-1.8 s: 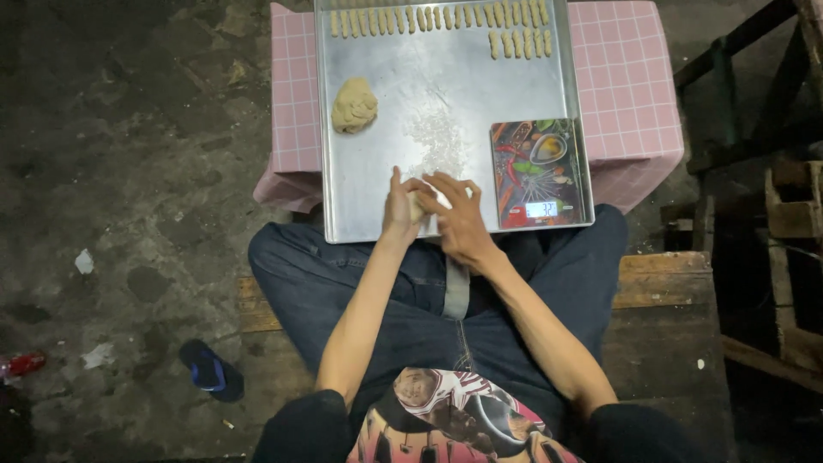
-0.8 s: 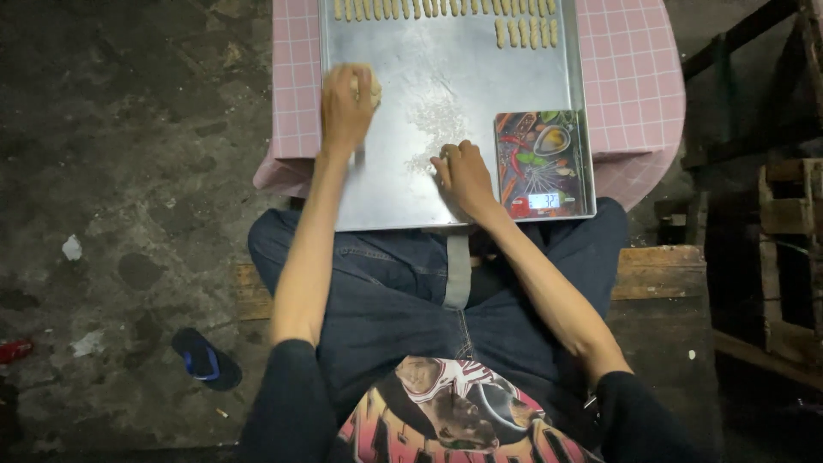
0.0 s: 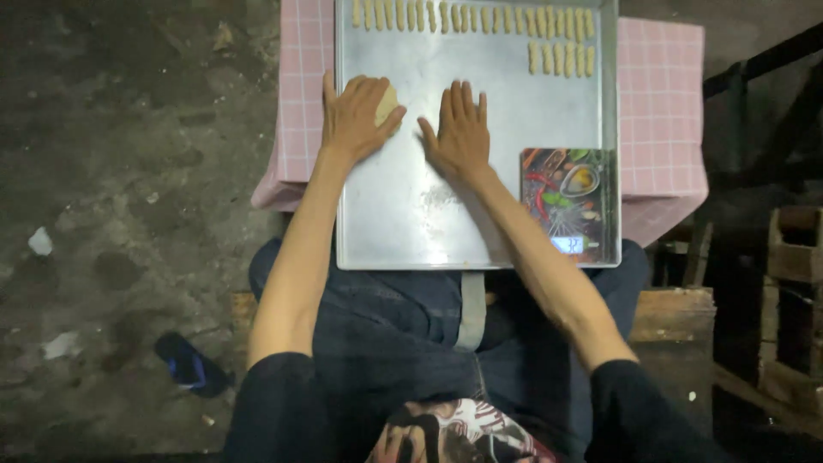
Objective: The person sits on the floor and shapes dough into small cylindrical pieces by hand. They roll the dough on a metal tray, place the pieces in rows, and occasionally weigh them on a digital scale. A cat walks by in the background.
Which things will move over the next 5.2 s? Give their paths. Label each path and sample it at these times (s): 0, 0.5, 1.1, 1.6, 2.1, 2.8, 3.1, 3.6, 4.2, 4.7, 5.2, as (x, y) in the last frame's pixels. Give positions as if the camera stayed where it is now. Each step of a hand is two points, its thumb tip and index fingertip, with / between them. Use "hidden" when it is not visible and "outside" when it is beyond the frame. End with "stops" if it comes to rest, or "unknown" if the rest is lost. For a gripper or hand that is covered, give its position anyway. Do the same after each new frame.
small piece of pale yellow dough: (469, 189) (470, 180) hidden hidden (454, 197) (450, 192) (453, 193) (457, 193) (455, 187) (453, 182) (449, 181)
left hand: (403, 109)/(387, 86) (398, 110)/(379, 82) (401, 115)/(376, 82) stops
right hand: (420, 121)/(448, 90) (455, 221)/(472, 183) (421, 90)/(448, 60) (434, 189)/(442, 152) (431, 216)/(450, 176) (424, 211)/(443, 165) (421, 172)/(443, 134) (424, 212)/(441, 167) (400, 104)/(427, 61) (413, 187)/(429, 148) (405, 193)/(421, 149)

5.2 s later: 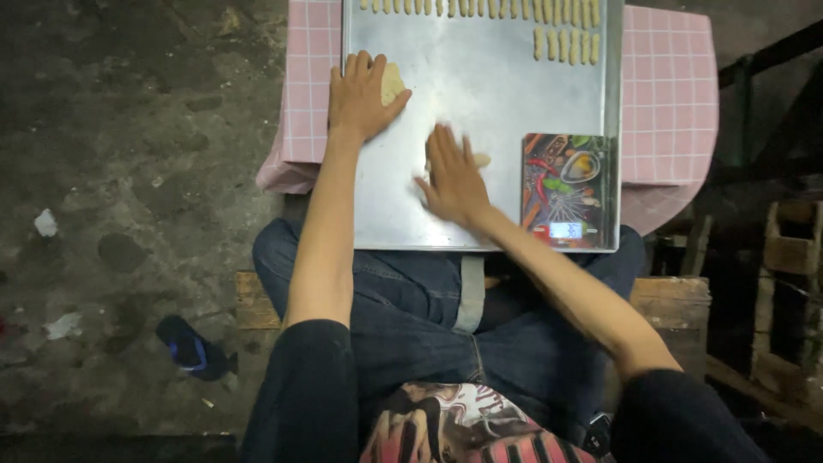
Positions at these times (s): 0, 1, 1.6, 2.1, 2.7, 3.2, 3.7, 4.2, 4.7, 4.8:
small piece of pale yellow dough: (458, 162) (465, 173) (456, 103) (467, 198) (454, 123) (464, 210) (453, 121) (472, 196) (454, 116) (452, 106)
left hand: (407, 91)/(382, 61) (407, 90)/(379, 62) (391, 86)/(371, 44) (396, 74)/(356, 44) (380, 61)/(342, 35) stops
right hand: (414, 174)/(431, 130) (430, 195)/(439, 156) (413, 52)/(436, 11) (427, 233)/(440, 194) (400, 103)/(426, 57) (442, 242)/(468, 201) (420, 87)/(438, 39) (462, 236)/(475, 193) (426, 73)/(450, 35) (424, 54)/(447, 13)

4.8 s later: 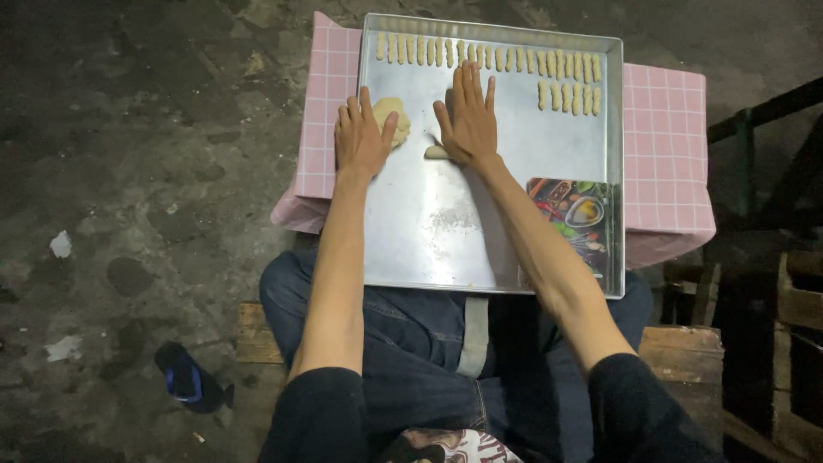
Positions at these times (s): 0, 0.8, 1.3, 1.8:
small piece of pale yellow dough: (459, 153) (466, 183) (469, 204) (471, 195)
right hand: (434, 106)/(457, 71) (442, 163)/(465, 128) (452, 217)/(470, 175) (423, 192)/(443, 158)

